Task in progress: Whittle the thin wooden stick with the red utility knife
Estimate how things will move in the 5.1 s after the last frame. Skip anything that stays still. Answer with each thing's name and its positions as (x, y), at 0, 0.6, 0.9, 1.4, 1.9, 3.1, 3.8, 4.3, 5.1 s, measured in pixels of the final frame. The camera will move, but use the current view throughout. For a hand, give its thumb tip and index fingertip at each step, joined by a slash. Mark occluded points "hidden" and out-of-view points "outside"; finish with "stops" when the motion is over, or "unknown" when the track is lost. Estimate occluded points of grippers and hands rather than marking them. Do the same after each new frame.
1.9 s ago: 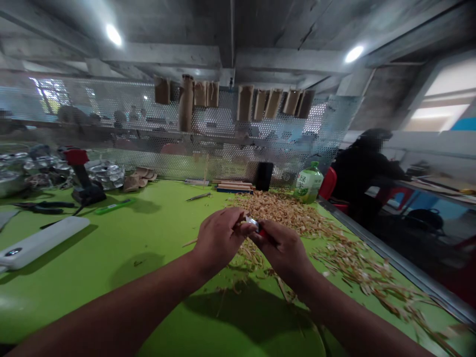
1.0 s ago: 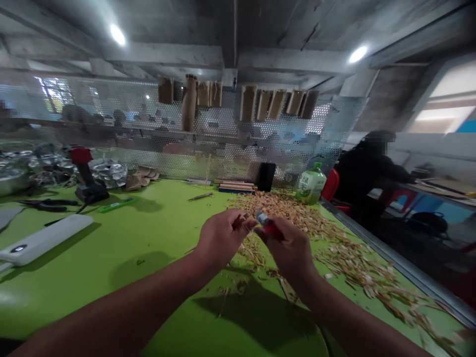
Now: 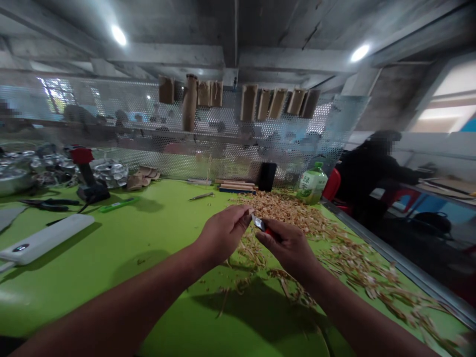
thin wooden stick: (248, 213) (249, 213) (249, 213) (244, 224) (243, 224) (247, 212) (244, 223) (243, 220) (250, 214)
left hand: (253, 215)/(255, 216) (252, 216)/(254, 216) (252, 215)/(254, 215) (261, 230)/(247, 221) (259, 224)/(245, 230) (253, 217)/(254, 209) (259, 224)/(248, 228) (256, 219)/(241, 232) (254, 220)/(256, 212)
right hand: (256, 233)/(259, 237) (256, 234)/(264, 242) (255, 233)/(263, 241) (253, 237)/(260, 244) (255, 235)/(263, 240) (260, 227)/(265, 235) (253, 234)/(267, 244) (258, 230)/(268, 236) (256, 232)/(264, 244)

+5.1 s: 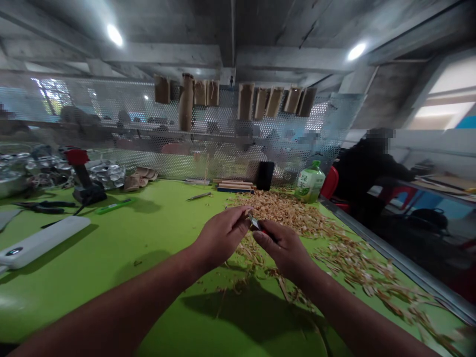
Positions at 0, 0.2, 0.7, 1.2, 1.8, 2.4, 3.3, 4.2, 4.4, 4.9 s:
thin wooden stick: (247, 213) (245, 216) (242, 224) (242, 216) (243, 221) (241, 219) (242, 224) stops
left hand: (251, 219)/(253, 211) (255, 225)/(251, 221) (255, 222)/(240, 232) (254, 218)/(244, 225) (254, 221)/(241, 231) (253, 218)/(240, 228) (254, 221)/(240, 232) (256, 223)/(244, 228) (257, 224)/(244, 228) (253, 222)/(239, 232)

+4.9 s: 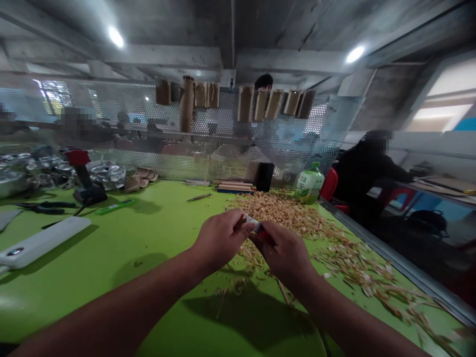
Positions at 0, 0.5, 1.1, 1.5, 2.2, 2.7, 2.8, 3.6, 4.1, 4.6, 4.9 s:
red utility knife: (262, 231) (259, 229) (271, 218) (263, 226) (261, 231) (261, 230) (261, 230) (261, 232) (267, 225) (266, 225) (262, 228)
thin wooden stick: (242, 224) (240, 224) (240, 211) (242, 211) (246, 213) (246, 213) (246, 213) (239, 223) (240, 222) (245, 212) (247, 213)
left hand: (252, 223)/(238, 233) (252, 223)/(237, 234) (244, 216)/(244, 216) (247, 215)/(250, 211) (250, 218)/(253, 215) (249, 217)/(252, 214) (248, 217)/(251, 214) (257, 226)/(240, 229) (253, 219)/(239, 233) (252, 216)/(256, 215) (251, 216)/(256, 210)
right hand: (250, 234)/(263, 243) (249, 233)/(261, 240) (261, 221)/(267, 229) (253, 231)/(260, 238) (251, 236)/(261, 245) (252, 235)/(260, 244) (251, 235)/(261, 244) (251, 237)/(261, 246) (257, 227)/(268, 235) (258, 229)/(258, 235) (254, 233)/(263, 244)

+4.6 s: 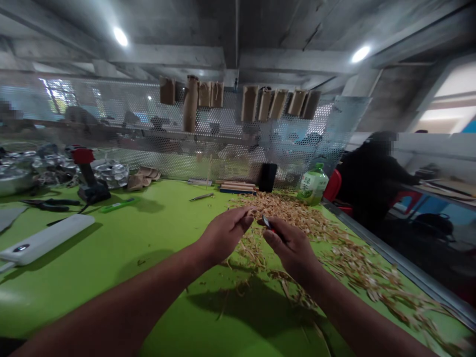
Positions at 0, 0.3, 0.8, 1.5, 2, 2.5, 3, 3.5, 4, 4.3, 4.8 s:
red utility knife: (270, 226) (266, 230) (266, 233) (277, 220) (281, 228) (281, 233) (283, 228) (283, 231) (283, 228) (287, 228) (278, 225)
thin wooden stick: (249, 212) (251, 213) (248, 220) (245, 217) (253, 228) (253, 229) (253, 225) (252, 225) (252, 227) (247, 218) (246, 212)
left hand: (256, 217)/(260, 215) (255, 217)/(260, 211) (261, 228)/(245, 231) (255, 220)/(242, 229) (257, 231)/(254, 235) (251, 230)/(251, 235) (255, 227)/(254, 229) (250, 229)/(258, 222) (254, 232)/(255, 226) (251, 223)/(252, 215) (251, 215)/(251, 219)
right hand: (262, 231)/(262, 236) (258, 234)/(267, 245) (256, 237)/(265, 248) (265, 225)/(275, 234) (258, 231)/(260, 225) (259, 234)/(265, 241) (260, 229)/(263, 223) (260, 231)/(263, 233) (260, 228)/(265, 236) (266, 222)/(272, 234) (261, 223)/(266, 227)

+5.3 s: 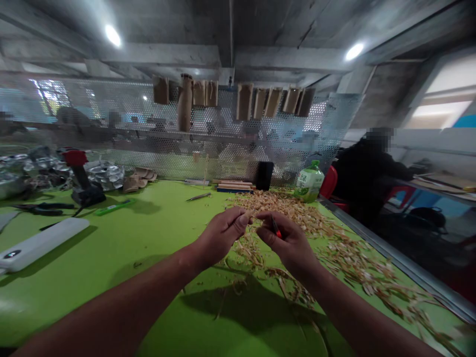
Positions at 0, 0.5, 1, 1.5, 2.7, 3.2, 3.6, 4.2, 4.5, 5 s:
red utility knife: (276, 229) (278, 221) (266, 228) (265, 229) (264, 229) (263, 228) (268, 225) (263, 230) stops
left hand: (250, 216)/(249, 229) (250, 216)/(254, 220) (252, 219)/(257, 218) (257, 229)/(252, 221) (255, 223)/(251, 230) (255, 224)/(244, 235) (253, 223)/(240, 236) (258, 226)/(250, 230) (259, 229)/(246, 234) (256, 229)/(241, 236)
right hand: (257, 229)/(256, 221) (266, 222)/(267, 228) (257, 230)/(259, 237) (253, 230)/(268, 243) (253, 230)/(265, 242) (251, 231)/(264, 243) (256, 228)/(268, 238) (252, 232)/(264, 245) stops

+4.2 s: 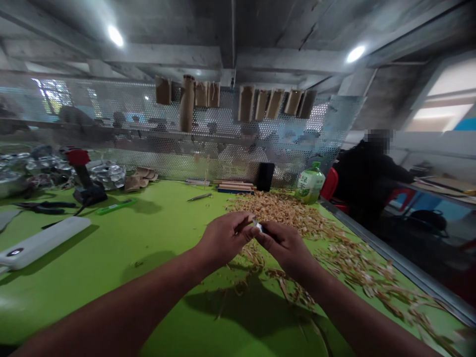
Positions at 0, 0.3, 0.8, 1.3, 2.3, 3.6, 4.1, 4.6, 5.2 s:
red utility knife: (264, 231) (264, 231) (263, 233) (268, 228) (264, 233) (273, 224) (265, 232) stops
left hand: (259, 227)/(252, 231) (260, 230)/(247, 235) (258, 230)/(242, 237) (255, 224)/(241, 236) (258, 229)/(242, 237) (253, 222)/(251, 224) (253, 220)/(255, 225) (255, 222)/(255, 228) (256, 228)/(243, 235)
right hand: (254, 232)/(265, 246) (254, 233)/(268, 248) (253, 236)/(265, 248) (256, 229)/(268, 241) (253, 234)/(262, 246) (261, 225)/(267, 234) (254, 235)/(267, 246) stops

